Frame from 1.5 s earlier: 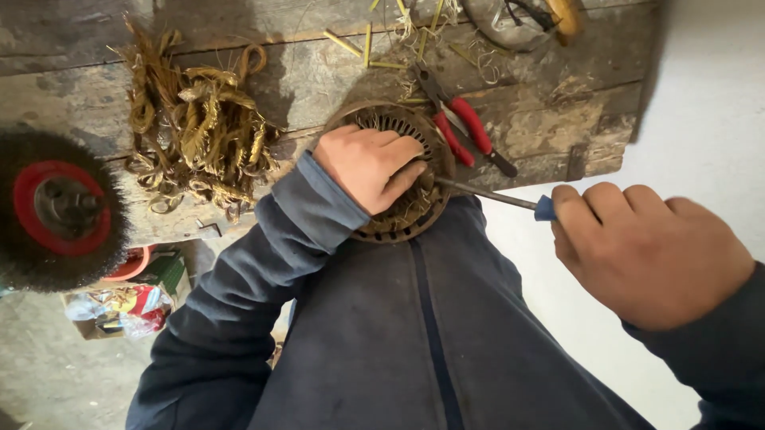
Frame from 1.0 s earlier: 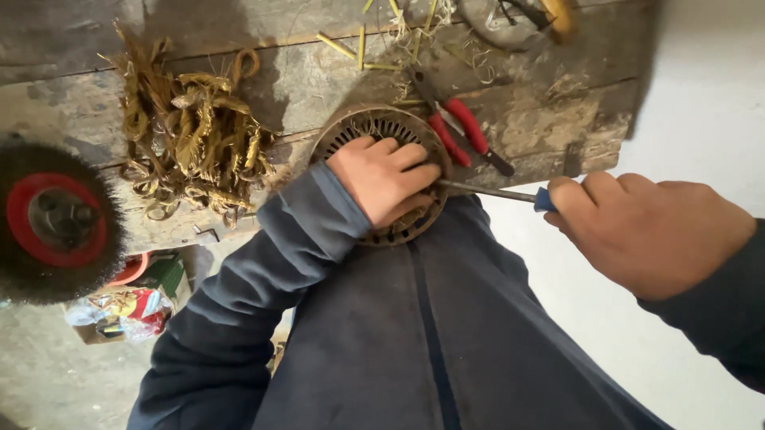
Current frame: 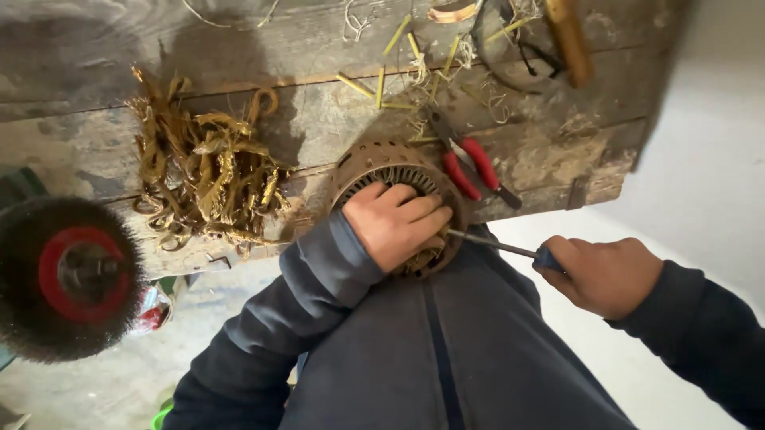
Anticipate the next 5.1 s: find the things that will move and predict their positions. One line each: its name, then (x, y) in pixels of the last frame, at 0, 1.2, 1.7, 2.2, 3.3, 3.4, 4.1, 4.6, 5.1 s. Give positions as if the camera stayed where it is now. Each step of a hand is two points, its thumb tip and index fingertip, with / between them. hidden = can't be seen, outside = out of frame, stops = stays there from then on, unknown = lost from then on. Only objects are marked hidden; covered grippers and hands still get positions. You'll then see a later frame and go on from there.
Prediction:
blue-handled screwdriver: (533, 254) (488, 224) (505, 260) (548, 255) (640, 368) (653, 357) (540, 141) (551, 178) (551, 178)
round metal motor stator: (394, 207) (405, 204) (427, 205) (422, 212) (420, 239) (423, 237) (411, 241) stops
bundle of copper wire: hidden hidden (476, 252) (449, 271) (473, 294) (469, 293) (448, 330) (431, 326) (422, 309)
left hand: (429, 233)/(446, 208) (454, 250)/(469, 228) (468, 281)/(487, 268) (432, 287)/(441, 271) (482, 299)/(497, 285) (477, 296)/(488, 282) (432, 346)/(432, 341) (430, 360)/(430, 367) (425, 347)/(436, 331)
right hand: (542, 275)/(552, 256) (483, 232)/(503, 209) (504, 257)/(523, 239) (559, 257)/(574, 241) (703, 373)/(706, 354) (705, 363)/(707, 328) (537, 146)/(562, 126) (435, 329)/(410, 291) (414, 285)/(400, 279)

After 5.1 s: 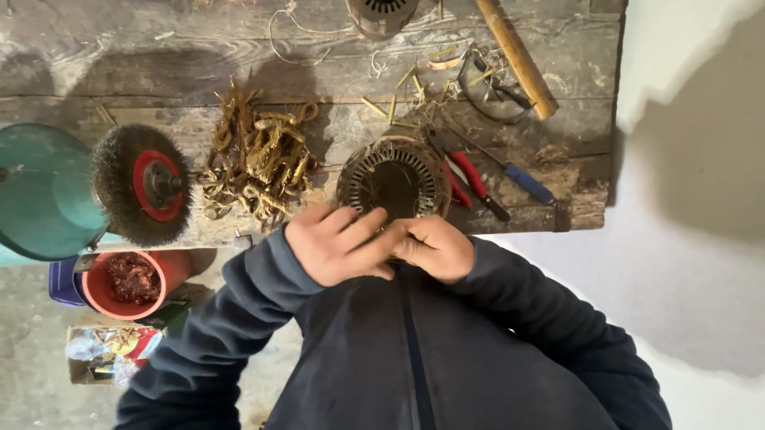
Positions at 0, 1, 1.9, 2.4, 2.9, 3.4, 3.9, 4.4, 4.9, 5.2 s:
bundle of copper wire: (394, 248) (398, 252) (397, 252) (396, 242) (402, 240) (406, 237) (418, 230) (427, 227) (417, 203) (377, 202)
left hand: (391, 264)/(395, 222) (394, 237)/(394, 265) (388, 231)/(392, 266) (376, 256)/(384, 208) (384, 250)/(390, 240) (401, 240)/(409, 218) (382, 202)/(387, 197) (434, 240)/(439, 193) (406, 187)/(404, 220) (356, 194)/(380, 211)
right hand: (392, 243)/(384, 247) (410, 234)/(417, 233) (404, 249)/(412, 223) (409, 246)/(407, 237) (415, 245)/(410, 236) (419, 243)/(412, 233) (432, 237)/(425, 230) (441, 226)/(423, 235) (424, 202)/(432, 180) (390, 202)/(385, 173)

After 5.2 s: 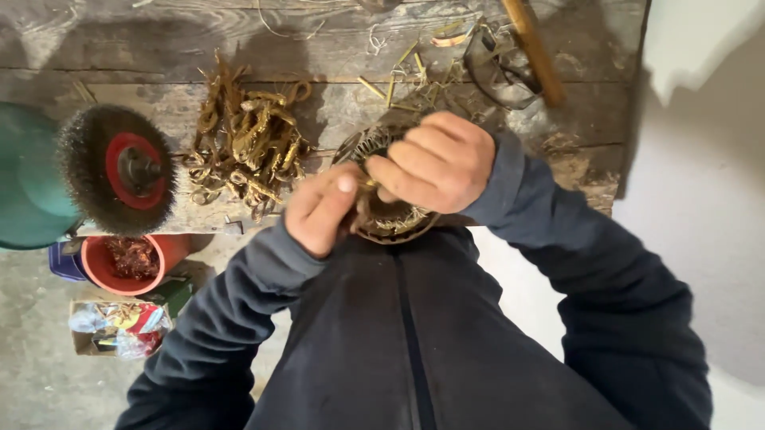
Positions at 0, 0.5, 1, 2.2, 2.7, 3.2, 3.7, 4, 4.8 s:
blue-handled screwdriver: (503, 150) (503, 150) (513, 156) (506, 218) (510, 227) (514, 231) (523, 230) (509, 229) (510, 255)
bundle of copper wire: (367, 185) (250, 147) hidden hidden hidden hidden hidden hidden hidden
left hand: (344, 176)/(372, 194) (247, 152)/(235, 131) (268, 152)/(254, 127) (439, 149)/(434, 130) (436, 145)/(428, 133) (436, 146)/(427, 133) (437, 150)/(428, 136) (437, 150)/(432, 134) (431, 144)/(424, 129)
right hand: (381, 186)/(376, 154) (491, 168)/(505, 143) (527, 174)/(535, 156) (547, 250)/(546, 216) (548, 255)/(557, 240) (526, 261)/(555, 233) (530, 258)/(552, 229) (520, 256)/(550, 235) (521, 270)/(531, 278)

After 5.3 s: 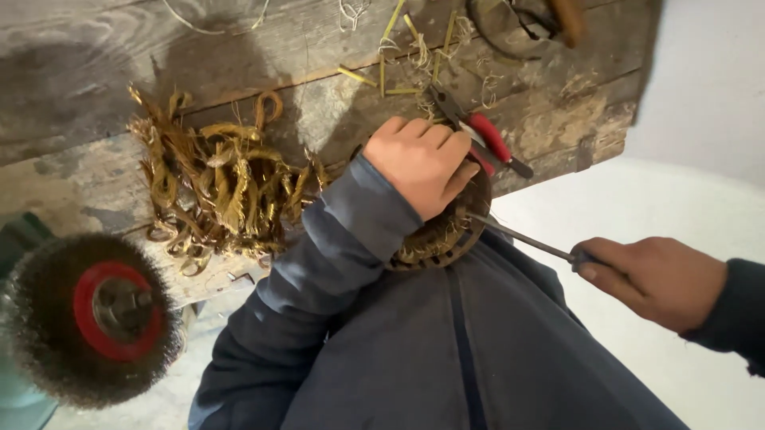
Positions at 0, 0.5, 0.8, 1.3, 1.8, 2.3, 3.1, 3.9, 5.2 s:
blue-handled screwdriver: (565, 256) (563, 247) (561, 227) (551, 216) (522, 197) (527, 209) (555, 248) (581, 114) (687, 258)
round metal motor stator: (430, 208) (436, 210) (444, 210) (429, 188) (432, 187) (435, 192) (431, 186) stops
bundle of copper wire: hidden hidden hidden hidden hidden hidden (537, 237) (404, 274) (439, 265)
left hand: (470, 166)/(459, 143) (476, 166)/(466, 144) (485, 172)/(480, 144) (502, 240)/(492, 208) (520, 219)/(497, 213) (520, 231)/(499, 230) (545, 267)/(525, 258) (362, 298)/(374, 274) (390, 280)/(411, 262)
right hand: (587, 273)/(582, 264) (578, 266)/(589, 259) (580, 248)/(571, 229) (567, 230)/(563, 209) (532, 204)/(541, 189) (544, 225)/(556, 204) (573, 268)/(587, 239) (592, 134)/(622, 110) (684, 321)/(693, 194)

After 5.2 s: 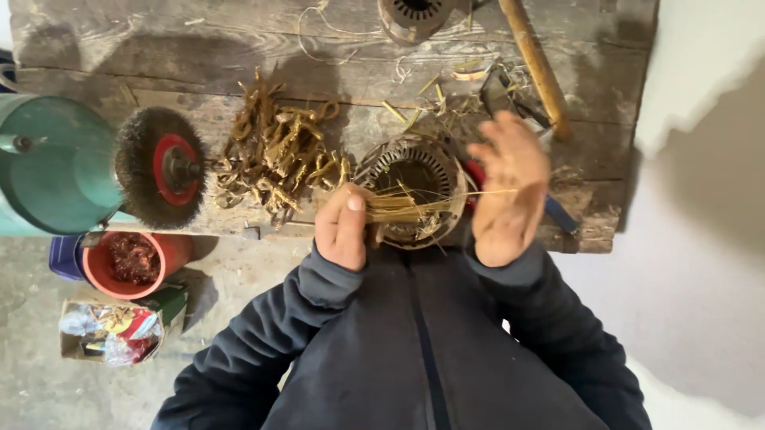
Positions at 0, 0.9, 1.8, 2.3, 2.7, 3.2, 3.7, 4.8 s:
blue-handled screwdriver: (541, 198) (541, 198) (541, 198) (541, 198) (532, 192) (526, 188) (548, 238) (522, 232)
bundle of copper wire: (388, 209) (410, 230) (405, 248) (399, 248) (326, 167) hidden hidden hidden
left hand: (350, 195)/(372, 207) (399, 228)/(403, 226) (395, 250)/(410, 249) (392, 260)/(384, 241) (311, 183)/(306, 172) (270, 170)/(247, 127) (411, 196)/(429, 179) (429, 200)/(440, 192)
right hand: (514, 217)/(520, 134) (425, 224)/(422, 204) (417, 239)/(420, 228) (402, 260)/(415, 261) (454, 181)/(468, 143) (530, 207)/(551, 187) (571, 258)/(572, 233) (540, 247)/(552, 226)

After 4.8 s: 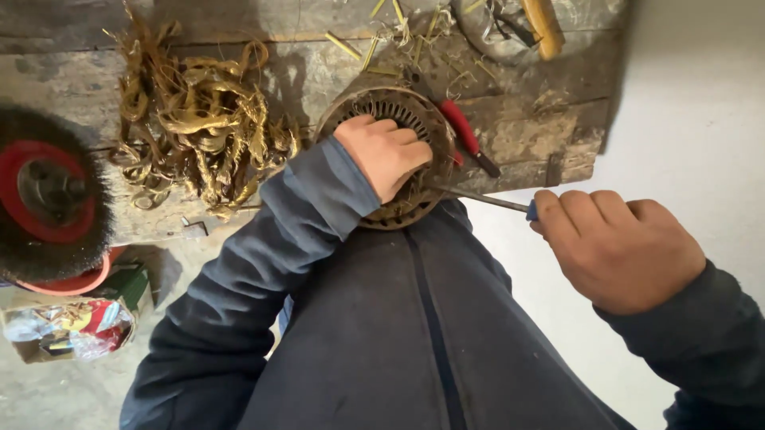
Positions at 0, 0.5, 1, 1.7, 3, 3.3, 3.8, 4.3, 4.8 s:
blue-handled screwdriver: (525, 209) (523, 209) (526, 224) (516, 226) (466, 216) (469, 211) (495, 208) (479, 230) (501, 221)
round metal motor stator: (385, 155) (384, 158) (388, 165) (381, 162) (390, 142) (403, 145) (419, 134) (431, 121) (429, 123)
left hand: (404, 169)/(417, 159) (403, 168)/(416, 160) (409, 154)/(413, 131) (412, 148)/(405, 141) (435, 223)/(447, 188) (442, 205)/(462, 186) (450, 194)/(465, 178) (455, 197)/(470, 180) (458, 190)/(469, 176)
right hand: (544, 222)/(557, 195) (542, 230)/(554, 203) (535, 245)/(546, 220) (540, 261)/(534, 211) (478, 217)/(475, 199) (473, 225)/(474, 198) (503, 223)/(516, 202) (491, 246)/(490, 224) (517, 239)/(519, 219)

